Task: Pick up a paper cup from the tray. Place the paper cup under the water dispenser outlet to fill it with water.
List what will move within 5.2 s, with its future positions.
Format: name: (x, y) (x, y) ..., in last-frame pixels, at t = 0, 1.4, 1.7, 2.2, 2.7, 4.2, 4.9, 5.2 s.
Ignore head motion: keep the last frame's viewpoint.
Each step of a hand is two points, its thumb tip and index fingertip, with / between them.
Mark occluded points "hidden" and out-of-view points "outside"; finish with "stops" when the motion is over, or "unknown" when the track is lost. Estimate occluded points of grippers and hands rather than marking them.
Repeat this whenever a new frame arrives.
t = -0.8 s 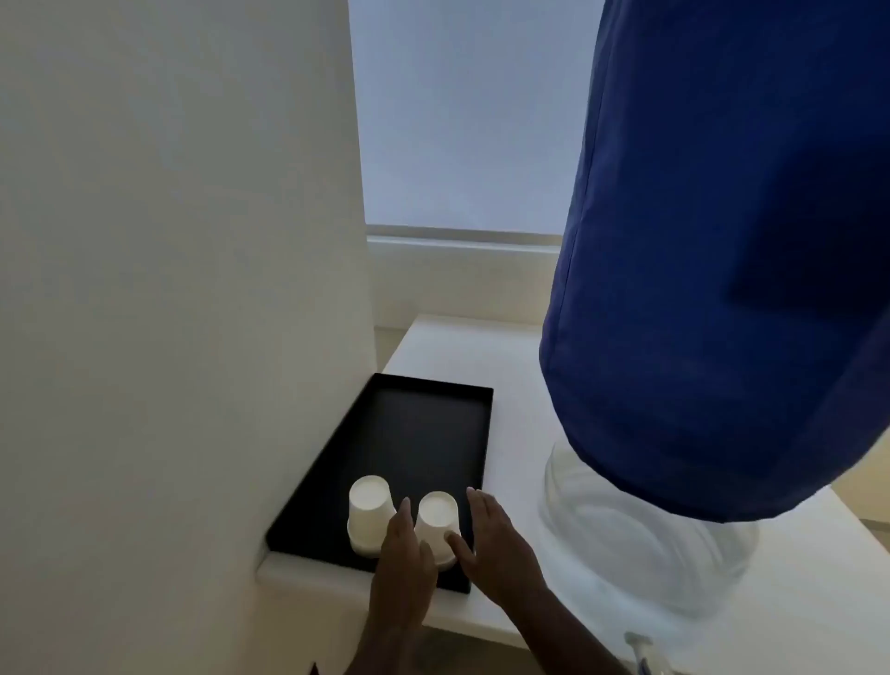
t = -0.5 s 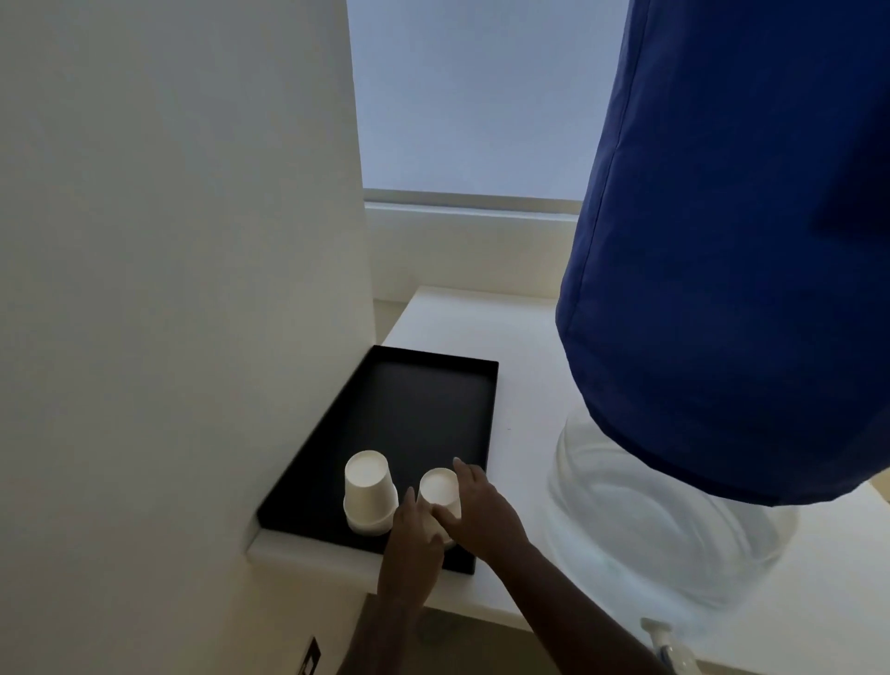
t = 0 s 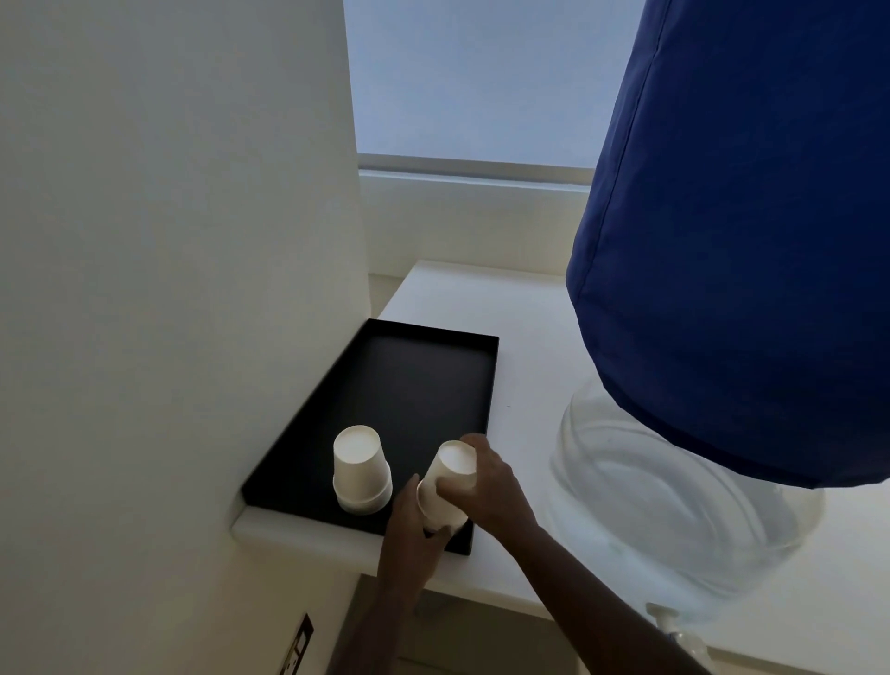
white paper cup: (448, 480) (495, 465) (537, 521) outside outside outside stops
white dispenser tap lever: (691, 649) (691, 649) (691, 649) (691, 649) hidden (684, 619) stops
left hand: (450, 529)/(417, 476) (427, 485)/(425, 468) (510, 526)/(507, 508) outside/(672, 674) outside/(697, 613) (697, 605)/(689, 604) stops
right hand: (432, 483)/(457, 441) (503, 460)/(532, 425) (532, 550)/(560, 509) outside outside/(692, 665) outside/(679, 655) outside/(687, 658) outside/(686, 654)

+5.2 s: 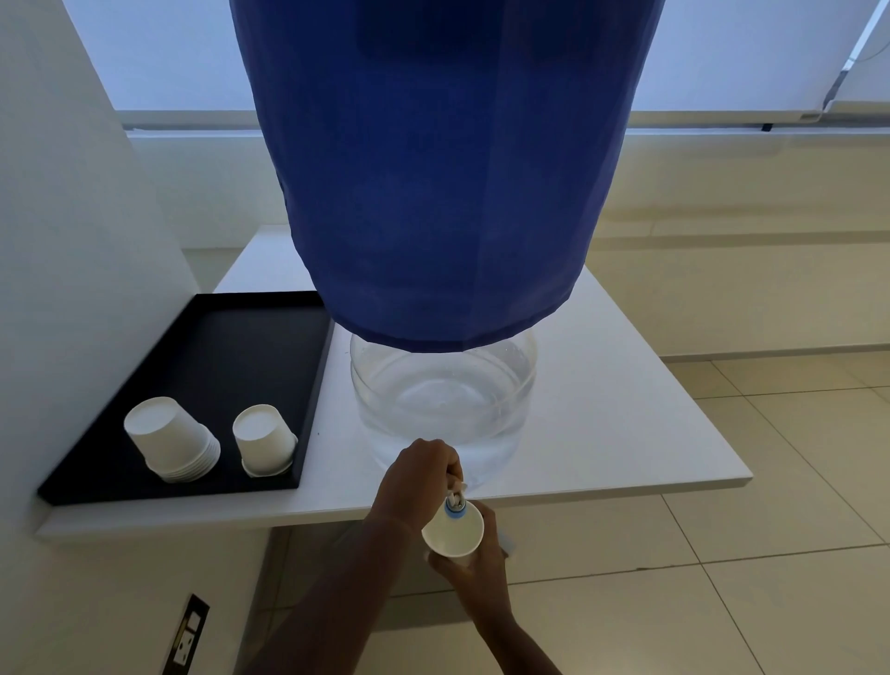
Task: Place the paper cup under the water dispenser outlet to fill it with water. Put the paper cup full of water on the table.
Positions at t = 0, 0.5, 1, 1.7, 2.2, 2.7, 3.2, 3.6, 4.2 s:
white paper cup: (453, 532) (452, 531) (450, 533) (449, 532) (458, 538) (473, 549) (557, 545) (621, 445) (604, 430)
white dispenser tap lever: (456, 484) (456, 483) (456, 484) (454, 485) (456, 495) (458, 505) (456, 508) stops
left hand: (455, 465)/(455, 468) (453, 467)/(455, 471) (454, 468)/(456, 471) (448, 464)/(456, 470) (468, 488)/(457, 484) (454, 629)/(457, 563) (477, 553)/(476, 506) (529, 555)/(522, 500) (537, 568)/(529, 506)
right hand: (424, 552)/(454, 506) (424, 551)/(452, 506) (414, 551)/(450, 505) (422, 554)/(449, 508) (421, 555)/(452, 511) (430, 563)/(458, 524) (532, 577)/(558, 524) (588, 459)/(626, 424) (576, 442)/(611, 411)

